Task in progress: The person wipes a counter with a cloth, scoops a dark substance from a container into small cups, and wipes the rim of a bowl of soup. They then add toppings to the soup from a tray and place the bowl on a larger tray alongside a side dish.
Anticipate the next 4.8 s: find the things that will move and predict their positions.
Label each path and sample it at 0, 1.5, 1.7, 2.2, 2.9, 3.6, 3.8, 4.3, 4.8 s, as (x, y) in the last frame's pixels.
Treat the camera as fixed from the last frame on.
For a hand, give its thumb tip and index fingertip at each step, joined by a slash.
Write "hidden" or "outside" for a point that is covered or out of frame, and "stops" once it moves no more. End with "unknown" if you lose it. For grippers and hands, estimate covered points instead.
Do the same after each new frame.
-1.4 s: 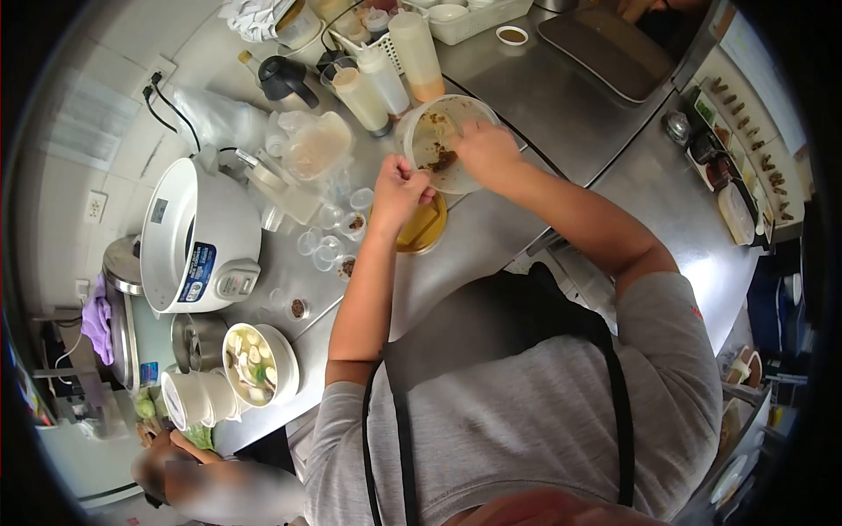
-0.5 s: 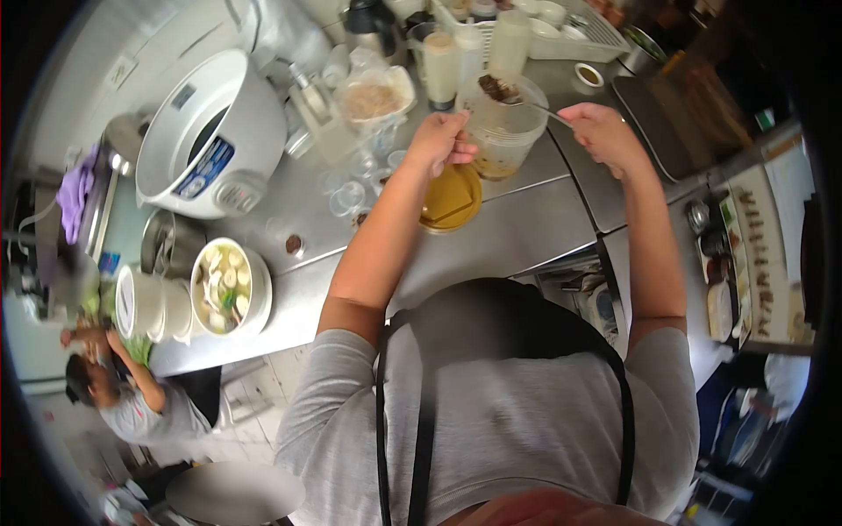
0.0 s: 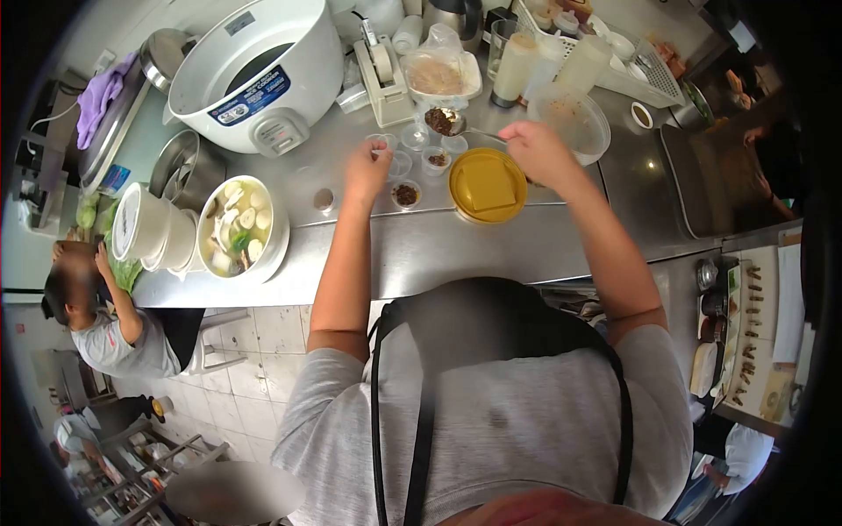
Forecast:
clear plastic tub of dark chili paste: (568, 126) (568, 126) (568, 126) (568, 126) (568, 126) (574, 141) (584, 154) (593, 174) (580, 169)
long metal spoon: (467, 129) (423, 156) (417, 158) (417, 158) (426, 147) (603, 142) (602, 153) (595, 154) (585, 175)
small clear plastic cup: (378, 146) (376, 170) (376, 170) (392, 169) (391, 161) stops
left hand: (389, 151)/(382, 147) (378, 168)/(365, 156) (372, 171)/(364, 159) (393, 177)/(375, 158) (406, 175)/(379, 154) (552, 105)/(535, 109) (560, 126)/(551, 118) (571, 185)/(566, 156) (568, 177)/(563, 149)
right hand: (515, 145)/(505, 136) (463, 164)/(456, 160) (455, 169)/(450, 167) (445, 177)/(446, 172) (472, 166)/(465, 160) (630, 181)/(622, 170) (627, 186)/(619, 178) (604, 188)/(600, 185) (601, 196)/(602, 188)

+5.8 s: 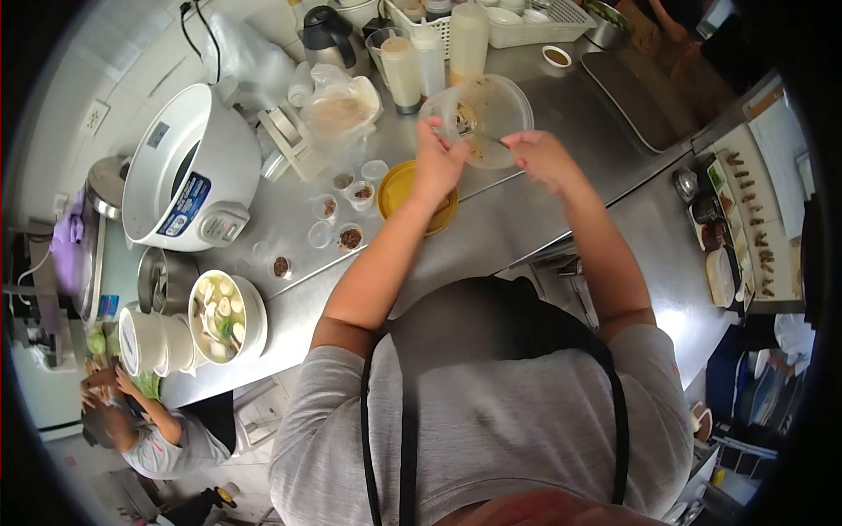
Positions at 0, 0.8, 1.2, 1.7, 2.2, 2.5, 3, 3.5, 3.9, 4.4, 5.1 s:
clear plastic tub of dark chili paste: (482, 122) (420, 111) stops
long metal spoon: (483, 134) (333, 195) (327, 207) (338, 202) (338, 202) hidden hidden hidden hidden hidden hidden
left hand: (468, 142)/(442, 125) (359, 258)/(357, 248) (327, 279)/(327, 272) (319, 284)/(320, 277) (277, 346)/(278, 340) (219, 377)/(225, 374) (206, 354)/(218, 342) (202, 353)/(219, 341) (202, 353)/(219, 344) (203, 350)/(217, 338) (191, 354)/(205, 337)
right hand: (513, 148)/(503, 143) (368, 188)/(366, 183) (366, 203)/(364, 201) (440, 117)/(434, 107) (421, 62)/(423, 56) (269, 216)/(269, 217) (217, 267)/(230, 267) (219, 279)/(231, 275) (269, 286)/(270, 259) (236, 301)/(242, 285) (237, 317)/(244, 290)

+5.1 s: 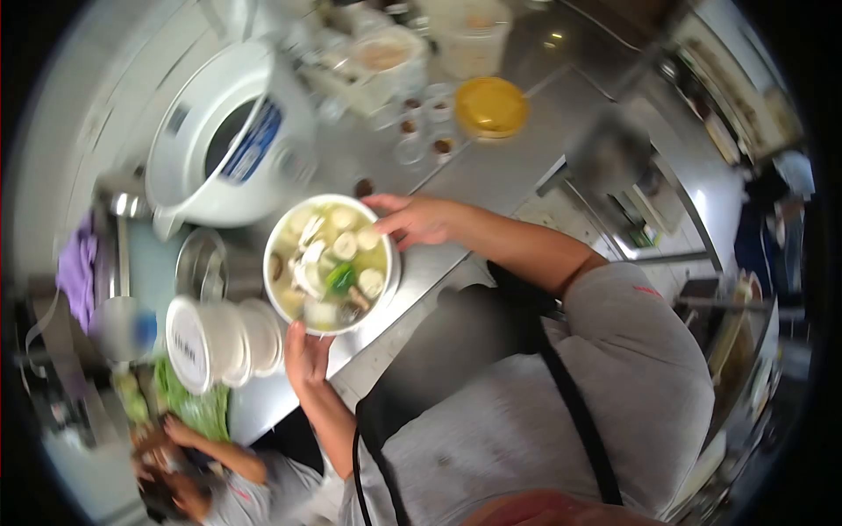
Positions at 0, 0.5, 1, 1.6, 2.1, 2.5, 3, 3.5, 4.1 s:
white bowl of soup on a plate: (331, 264) (336, 261) (369, 223) (419, 213) (453, 207) (457, 201) stops
left hand: (297, 321)/(305, 301) (277, 308)/(299, 280) (307, 233)/(333, 218) (358, 191)/(383, 188) (392, 174)/(415, 175) (396, 162)/(422, 164) (341, 152)/(341, 131) (597, 402)/(619, 384) (611, 399)/(636, 376)
right hand: (373, 229)/(362, 209) (400, 255)/(399, 209) (422, 249)/(438, 203) (458, 270)/(488, 237) (483, 268)/(512, 240) (486, 265)/(519, 241) (587, 428)/(611, 392) (601, 504)/(605, 489) (706, 458)/(706, 443)

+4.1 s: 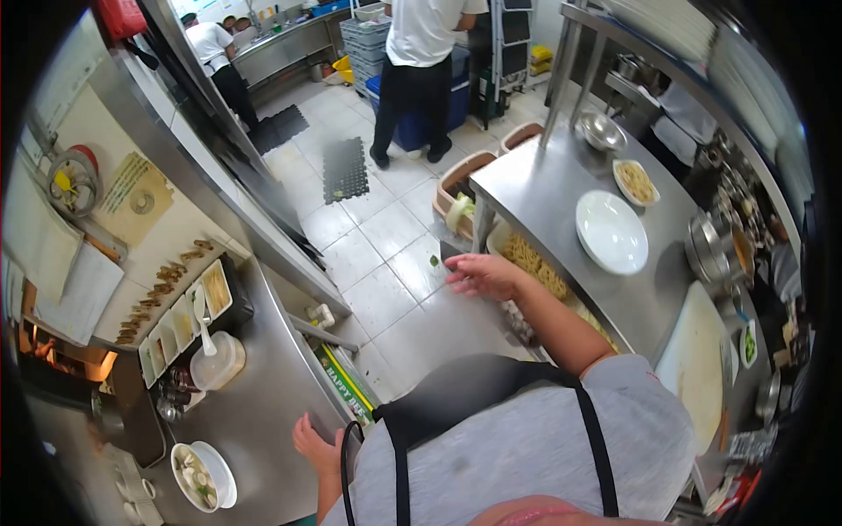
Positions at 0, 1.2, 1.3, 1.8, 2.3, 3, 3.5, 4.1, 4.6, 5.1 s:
purple cloth: hidden hidden hidden (365, 24) (365, 24) (365, 16) (364, 10) (355, 33) (364, 85) (351, 125)
pink cloth: hidden hidden hidden (367, 30) (367, 30) (363, 22) (360, 16) (362, 26) (362, 58) (362, 110)
left hand: (338, 431)/(304, 415) (259, 150)/(265, 153) (256, 131)/(264, 136) (279, 87)/(280, 90) (293, 74)/(293, 78) (371, 25)/(368, 24) (358, 11)/(357, 12) (364, 26)/(364, 30) (366, 75)/(370, 80) (363, 102)/(361, 108)
right hand: (459, 263)/(448, 265) (314, 76)/(311, 81) (327, 58)/(325, 63) (347, 35)/(346, 38) (332, 37)/(331, 40) (353, 58)/(355, 61) (350, 68)/(351, 71) (358, 65)/(364, 70) (365, 79)/(370, 82) (348, 117)/(357, 119)

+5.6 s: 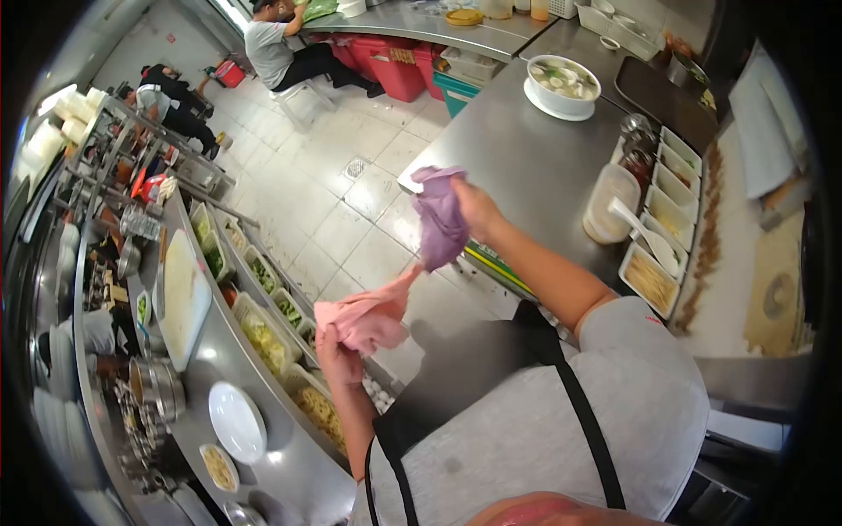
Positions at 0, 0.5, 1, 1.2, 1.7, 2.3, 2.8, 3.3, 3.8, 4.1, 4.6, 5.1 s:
white bowl of soup on a plate: (562, 84) (562, 84) (562, 84) (562, 84) (562, 84) (587, 105) stops
purple cloth: (441, 216) (479, 173) (488, 183) (495, 196) (549, 171) (563, 166) (629, 135) (627, 137) (590, 160) (597, 154) (588, 155) (544, 126)
pink cloth: (368, 317) (301, 169) (373, 78) (396, 60) (499, 59) (564, 85) (597, 89) (600, 91) (586, 81) (566, 81) (561, 83) (555, 89)
left hand: (328, 324)/(335, 304) (288, 152)/(299, 152) (360, 56)/(369, 61) (386, 37)/(395, 42) (501, 44)/(505, 47) (575, 71)/(581, 82) (606, 82)/(610, 93) (606, 80)/(611, 94) (584, 70)/(589, 83) (565, 71)/(566, 81) (563, 76)/(566, 89) (554, 81)/(560, 96)
right hand: (453, 180)/(437, 185) (500, 161)/(503, 144) (511, 163)/(517, 160) (528, 171)/(533, 174) (583, 163)/(582, 150) (609, 148)/(607, 153) (631, 108)/(623, 110) (630, 120)/(627, 122) (576, 133)/(575, 134) (602, 133)/(605, 140) (578, 121)/(582, 127) (553, 108)/(552, 107)

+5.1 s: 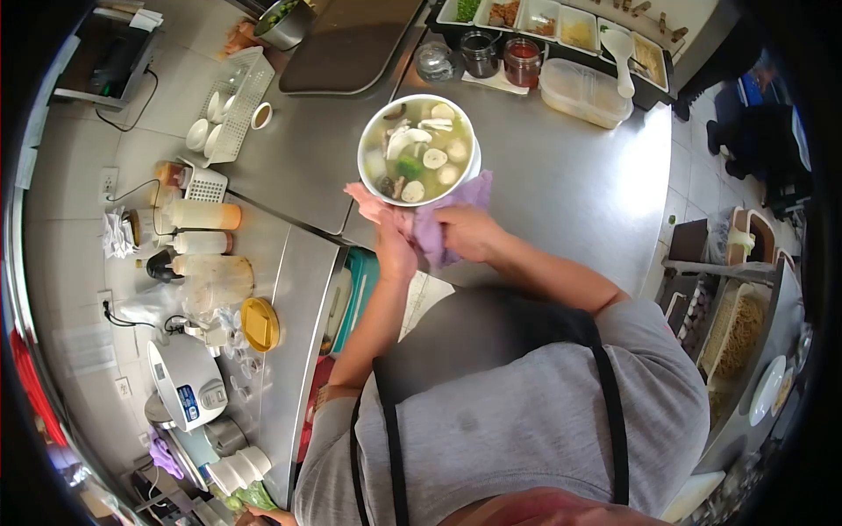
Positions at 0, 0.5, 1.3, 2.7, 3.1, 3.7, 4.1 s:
purple cloth: (445, 224) (480, 189) (504, 145) stops
pink cloth: (379, 209) (374, 204) (336, 167) stops
small metal topping spoon: hidden hidden (462, 10) (420, 102) (430, 32) (498, 14) (495, 15)
left hand: (377, 211)/(398, 199) (355, 192)/(365, 174) (308, 161)/(318, 151) (309, 160)/(307, 151) stops
right hand: (434, 211)/(431, 213) (473, 125)/(472, 125) (471, 11)/(477, 11) (455, 76)/(450, 76) (468, 33)/(466, 34) (512, 16)/(518, 19) (501, 5)/(505, 7)

